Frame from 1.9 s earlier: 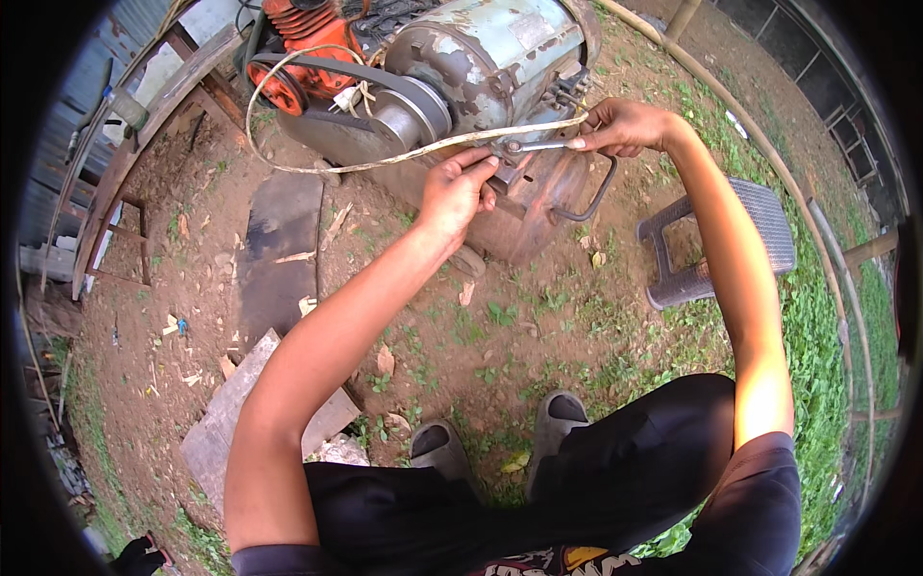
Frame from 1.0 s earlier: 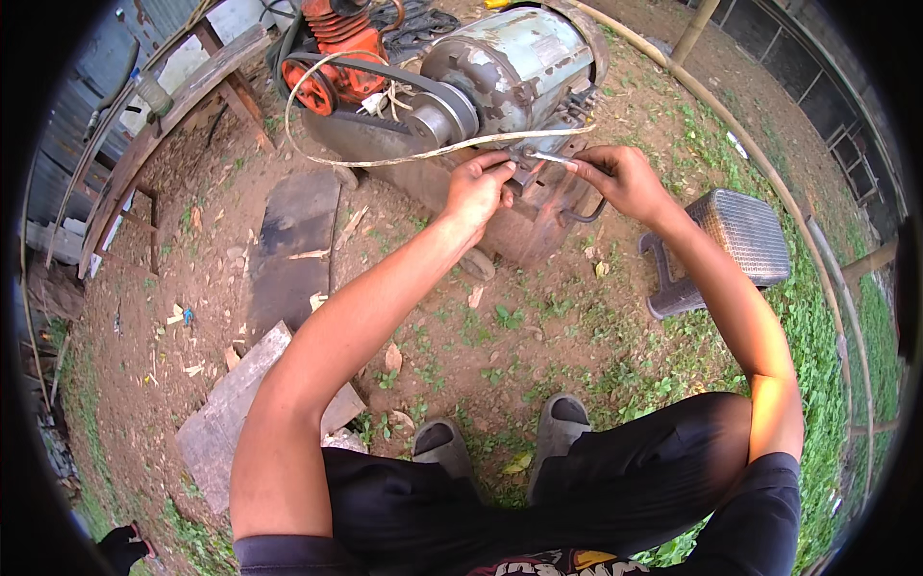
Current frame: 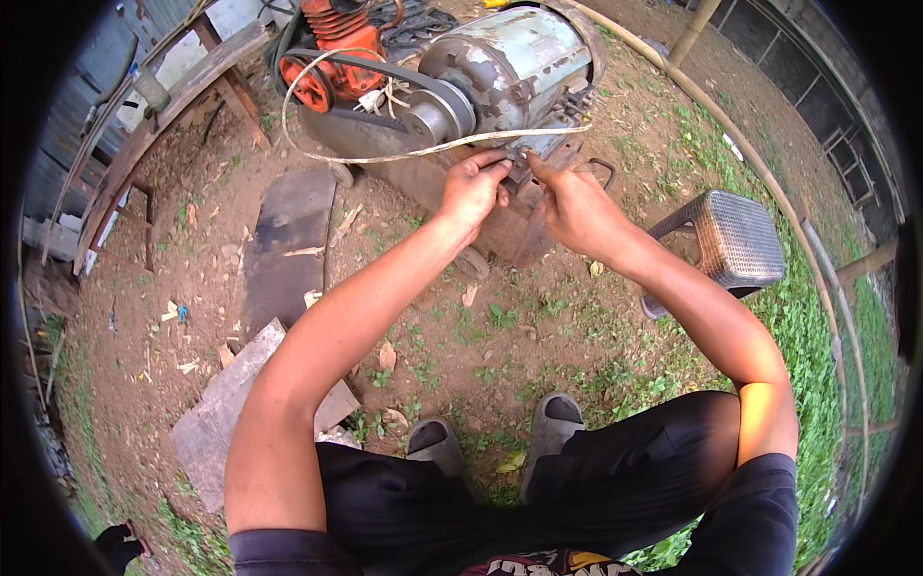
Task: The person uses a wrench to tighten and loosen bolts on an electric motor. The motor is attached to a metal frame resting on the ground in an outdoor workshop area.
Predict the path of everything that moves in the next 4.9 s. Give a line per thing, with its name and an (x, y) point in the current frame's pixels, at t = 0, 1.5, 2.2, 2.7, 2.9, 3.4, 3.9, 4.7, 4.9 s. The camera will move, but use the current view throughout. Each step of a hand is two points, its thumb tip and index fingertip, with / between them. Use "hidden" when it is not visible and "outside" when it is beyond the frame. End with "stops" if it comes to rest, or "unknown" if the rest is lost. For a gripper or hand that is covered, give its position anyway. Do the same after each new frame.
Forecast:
silver combination wrench: (537, 170) (560, 154) (562, 153) (559, 153) (560, 159) (555, 198) (537, 206) (553, 184) (541, 191)
right hand: (558, 198)/(536, 158) (567, 164)/(573, 154) (577, 162)/(585, 152) (581, 166)/(584, 155) (579, 174)/(583, 167) (552, 193)/(542, 205) (532, 195)/(520, 204) (561, 190)/(544, 203) (544, 193)/(531, 206)

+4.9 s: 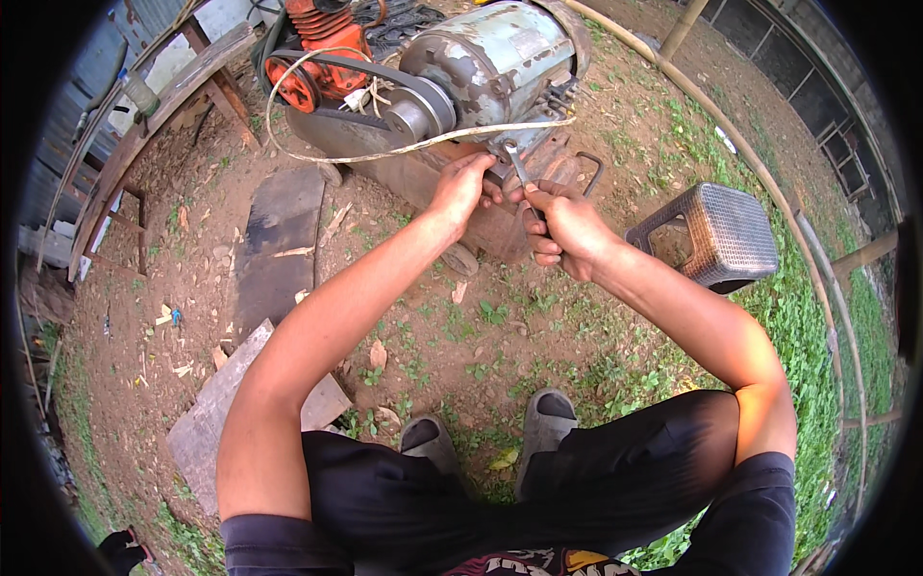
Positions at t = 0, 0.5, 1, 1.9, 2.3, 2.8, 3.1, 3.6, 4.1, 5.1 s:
silver combination wrench: (526, 186) (531, 182) (521, 197) (553, 156) (542, 149) (566, 139) (538, 168) (527, 167) (531, 168) (542, 137)
right hand: (529, 188)/(517, 201) (535, 189)/(522, 201) (515, 191)/(504, 204) (569, 161)/(592, 178) (566, 155)/(575, 154) (581, 156)/(573, 139) (557, 185)/(546, 165) (552, 207)/(546, 165) (555, 205)/(543, 165) (556, 136)/(570, 109)

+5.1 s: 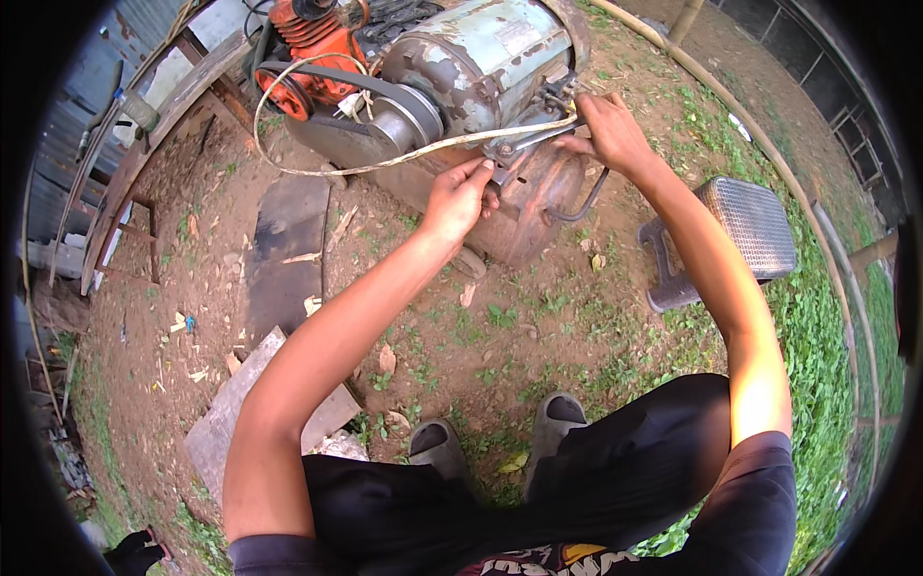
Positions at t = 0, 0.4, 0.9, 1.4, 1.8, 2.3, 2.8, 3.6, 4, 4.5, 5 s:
silver combination wrench: (545, 135) (541, 143) (545, 142) (544, 163) (522, 190) (519, 181) (536, 182) (546, 139) (541, 141) (546, 161) (545, 174)
right hand: (559, 135)/(574, 104) (562, 156)/(547, 137) (565, 151)/(550, 128) (551, 180)/(551, 167) (523, 203)/(519, 197) (512, 183)/(510, 193) (528, 194)/(528, 173) (577, 123)/(586, 110) (577, 126)/(576, 111) (561, 171)/(568, 158) (554, 188)/(558, 182)

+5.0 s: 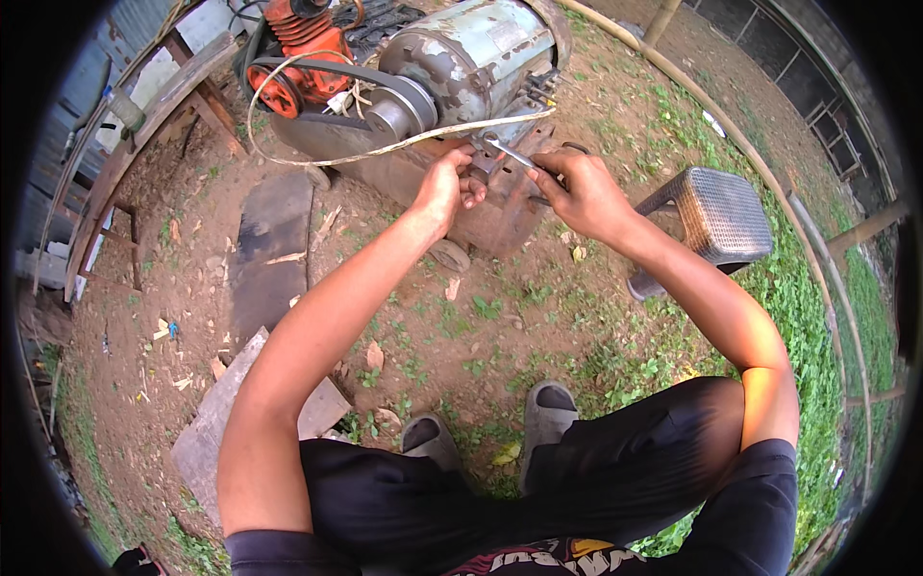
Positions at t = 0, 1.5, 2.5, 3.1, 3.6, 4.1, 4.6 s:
silver combination wrench: (525, 163) (526, 149) (521, 133) (564, 123) (530, 164) (510, 174) (505, 165)
left hand: (464, 157)/(483, 154) (473, 170)/(482, 158) (485, 146)/(490, 160) (479, 141)/(491, 156) stops
right hand: (534, 175)/(537, 170) (546, 159)/(556, 147) (550, 114)/(555, 117) (575, 135)/(576, 129) (547, 180)/(544, 174) (517, 195)/(516, 200) (526, 199)/(518, 183)

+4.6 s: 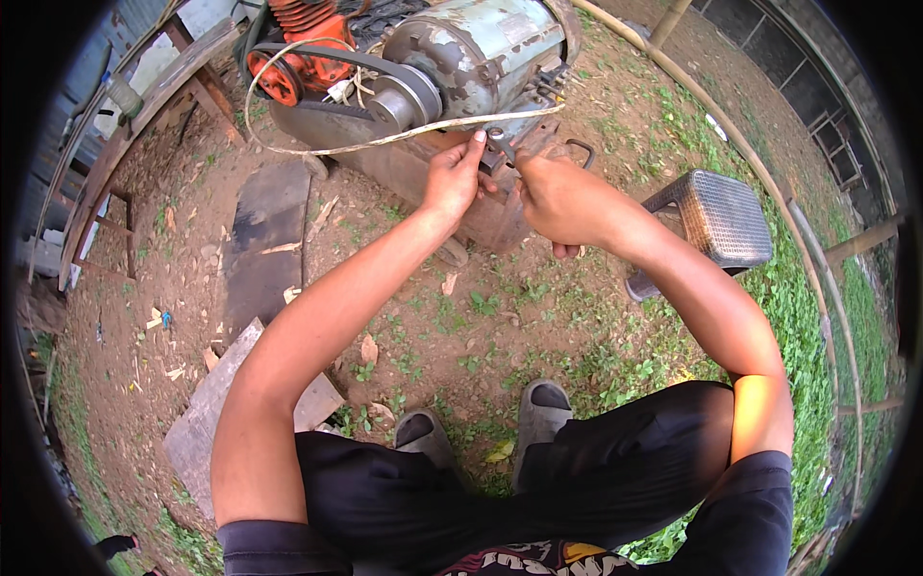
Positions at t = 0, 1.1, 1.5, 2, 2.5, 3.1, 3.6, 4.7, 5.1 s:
silver combination wrench: (512, 160) (544, 139) (524, 127) (533, 129) (531, 122) (544, 145) (527, 169) (525, 165) (545, 126)
right hand: (533, 195)/(524, 179) (583, 134)/(587, 127) (561, 89)/(562, 88) (580, 115)/(566, 92) (570, 108)/(561, 88) (579, 164)/(573, 143) (554, 200)/(545, 178) (555, 205)/(535, 163) (600, 134)/(596, 122)

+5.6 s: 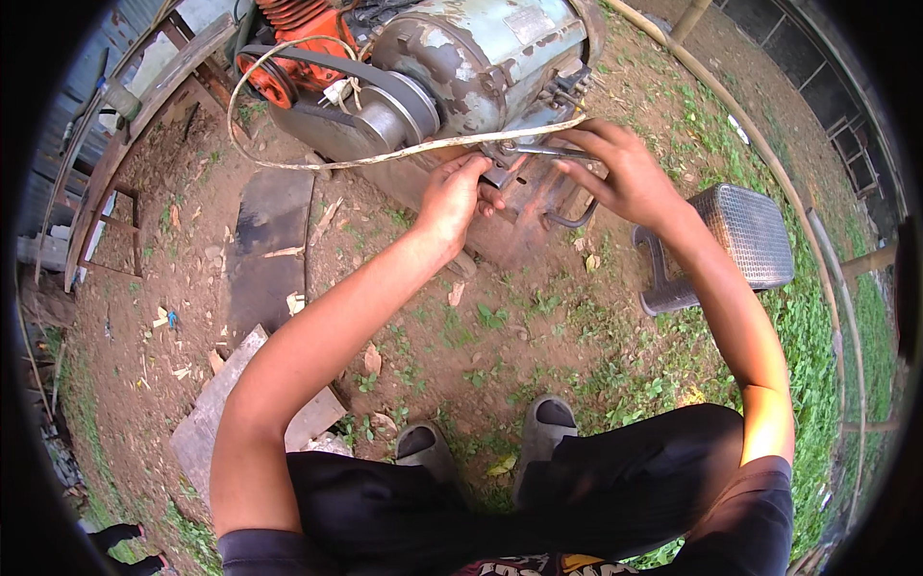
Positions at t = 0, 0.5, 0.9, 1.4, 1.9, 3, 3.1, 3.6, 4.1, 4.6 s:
silver combination wrench: (551, 151) (543, 145) (544, 145) (544, 169) (515, 224) (517, 208) (518, 209) (552, 162) (548, 137) (541, 131)
right hand: (573, 160)/(569, 135) (554, 156)/(562, 140) (560, 154)/(571, 143) (558, 181)/(567, 182) (546, 225)/(546, 228) (504, 189)/(495, 200) (506, 192)/(498, 201) (567, 175)/(561, 180) (571, 149)/(591, 124) (580, 130)/(585, 114)

